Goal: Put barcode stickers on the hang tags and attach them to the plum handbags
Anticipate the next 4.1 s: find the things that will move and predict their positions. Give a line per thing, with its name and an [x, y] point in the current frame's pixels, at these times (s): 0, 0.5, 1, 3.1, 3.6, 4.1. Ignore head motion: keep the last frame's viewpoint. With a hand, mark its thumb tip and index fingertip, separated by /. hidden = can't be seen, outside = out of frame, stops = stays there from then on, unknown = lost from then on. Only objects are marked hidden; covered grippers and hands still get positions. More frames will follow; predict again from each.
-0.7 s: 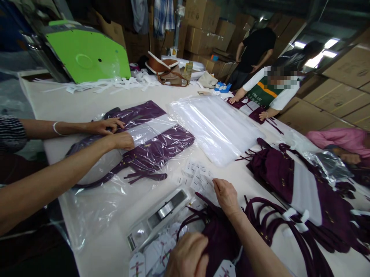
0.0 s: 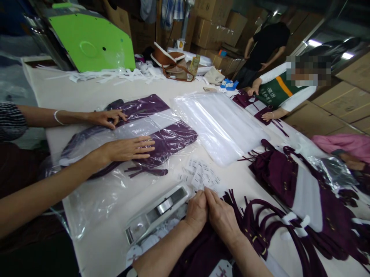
white hang tag with red cross logo: [222, 271] [222, 271] [222, 271] outside [216, 276] [211, 270]
white barcode tag: hidden hidden [216, 188] hidden outside outside
left hand: [205, 196]/[210, 199] [185, 220]/[195, 207] [187, 222]/[192, 206] [252, 257]/[249, 256] [238, 254]/[247, 255] [247, 232]/[240, 232]
right hand: [215, 202]/[204, 191] [212, 194]/[214, 200] [225, 181]/[224, 187] unknown

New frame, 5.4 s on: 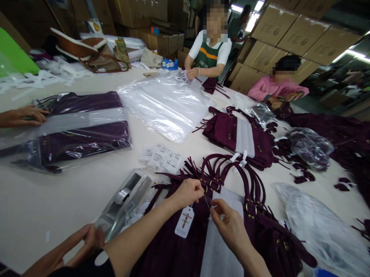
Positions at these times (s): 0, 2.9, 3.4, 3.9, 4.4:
white hang tag with red cross logo: [184, 222] [182, 231] [185, 225] stops
left hand: [200, 192]/[201, 196] [157, 198]/[159, 202] [196, 194]/[197, 196] [197, 197]/[199, 203] [197, 195]/[199, 203]
right hand: [213, 208]/[210, 205] [203, 201]/[202, 200] [205, 197]/[203, 199] [204, 194]/[203, 199] [204, 194]/[203, 199]

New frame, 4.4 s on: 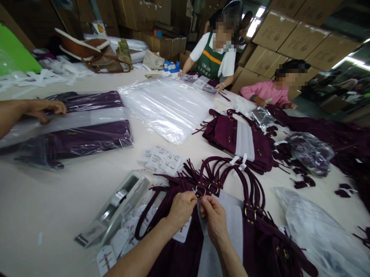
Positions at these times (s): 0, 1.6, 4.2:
white hang tag with red cross logo: [182, 229] [182, 231] [230, 125]

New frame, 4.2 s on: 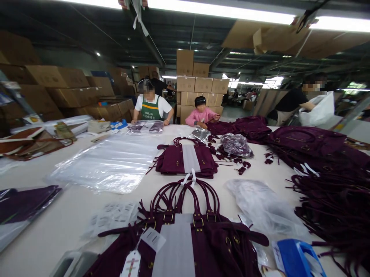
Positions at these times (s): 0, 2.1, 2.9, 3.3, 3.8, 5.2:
white barcode tag: hidden hidden hidden hidden [120, 215] [108, 220]

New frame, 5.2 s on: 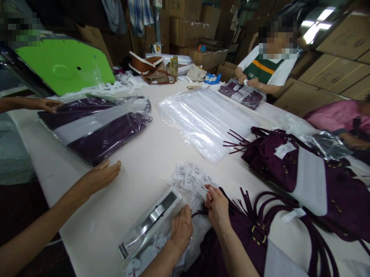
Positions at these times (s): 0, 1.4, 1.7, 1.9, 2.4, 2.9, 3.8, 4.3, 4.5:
white barcode tag: [205, 187] hidden outside hidden hidden hidden hidden hidden hidden
left hand: [185, 214]/[189, 208] outside outside [251, 276]/[248, 266] [254, 264]/[252, 266] [246, 225]/[255, 228] [250, 224]/[251, 226] [252, 226]/[250, 227] [251, 225]/[252, 224]

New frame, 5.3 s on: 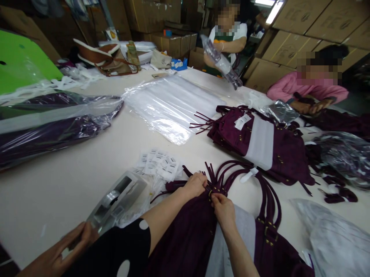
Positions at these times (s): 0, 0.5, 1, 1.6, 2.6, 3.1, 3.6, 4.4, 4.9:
white barcode tag: hidden [226, 236] [221, 258] [211, 244] [197, 239] [198, 229] [200, 229] stops
left hand: [207, 187]/[205, 185] [204, 193]/[207, 197] [214, 201]/[215, 202] [212, 208]/[214, 203] [205, 206]/[208, 206] [207, 212]/[212, 212] [205, 209]/[211, 211] [203, 209]/[207, 210] [202, 211]/[206, 215]
right hand: [213, 195]/[209, 196] [213, 205]/[214, 198] [215, 231]/[218, 224] [216, 221]/[211, 216] [204, 220]/[203, 218] [209, 214]/[210, 216] [209, 210]/[211, 210] [212, 206]/[211, 209] [207, 209]/[206, 214]

